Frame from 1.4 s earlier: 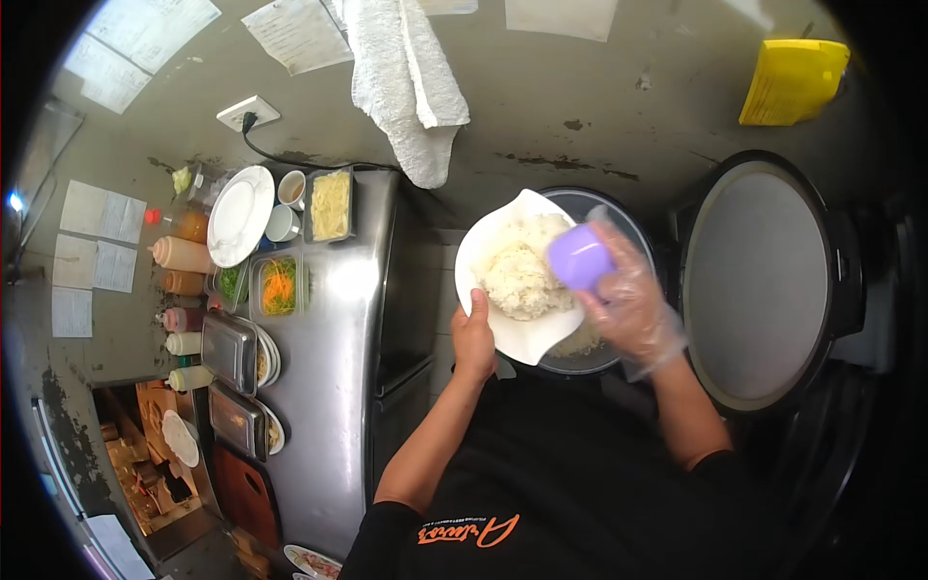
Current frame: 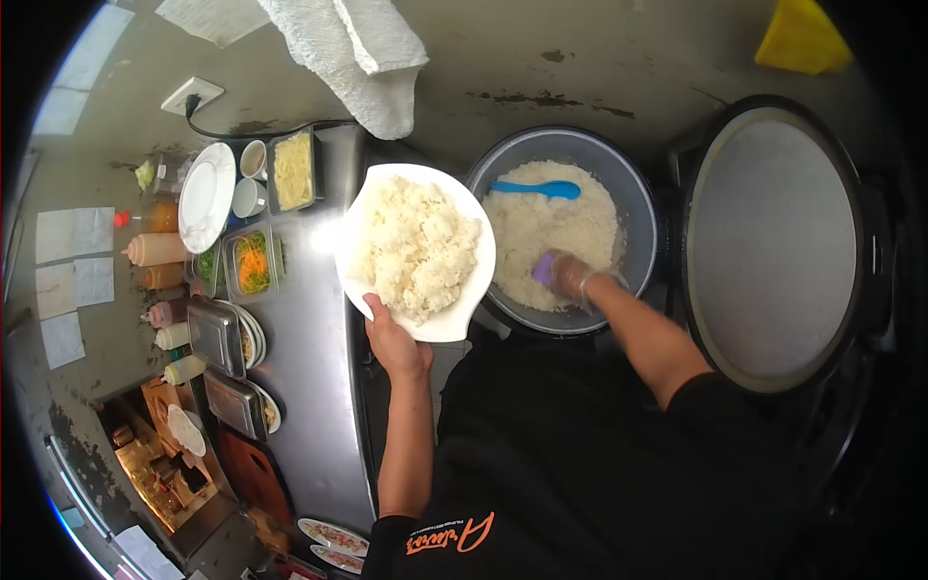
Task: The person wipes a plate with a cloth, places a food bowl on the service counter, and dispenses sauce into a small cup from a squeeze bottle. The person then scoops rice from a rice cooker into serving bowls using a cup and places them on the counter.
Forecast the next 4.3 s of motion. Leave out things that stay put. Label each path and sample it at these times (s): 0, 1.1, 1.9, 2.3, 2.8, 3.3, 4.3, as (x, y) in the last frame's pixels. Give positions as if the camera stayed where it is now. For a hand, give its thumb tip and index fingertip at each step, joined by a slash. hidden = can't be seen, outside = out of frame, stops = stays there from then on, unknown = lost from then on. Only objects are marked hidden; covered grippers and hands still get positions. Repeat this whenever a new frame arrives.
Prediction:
white leaf-shaped bowl of rice: (415, 252) (454, 242) (441, 247) (380, 319) (354, 450) (279, 520) (212, 487)
purple plastic cup: (548, 270) (516, 220) hidden hidden (501, 448) hidden hidden
left hand: (367, 294)/(382, 273) (406, 267)/(421, 253) (395, 280)/(411, 258) (356, 361)/(371, 334) (354, 478)/(357, 451) (299, 539)/(296, 521) (236, 513)/(237, 498)
right hand: (554, 261)/(553, 255) (529, 262)/(552, 264) (462, 286)/(465, 280) (356, 345)/(352, 338) (294, 426)/(289, 418) (253, 508)/(249, 507) (822, 358)/(851, 397)

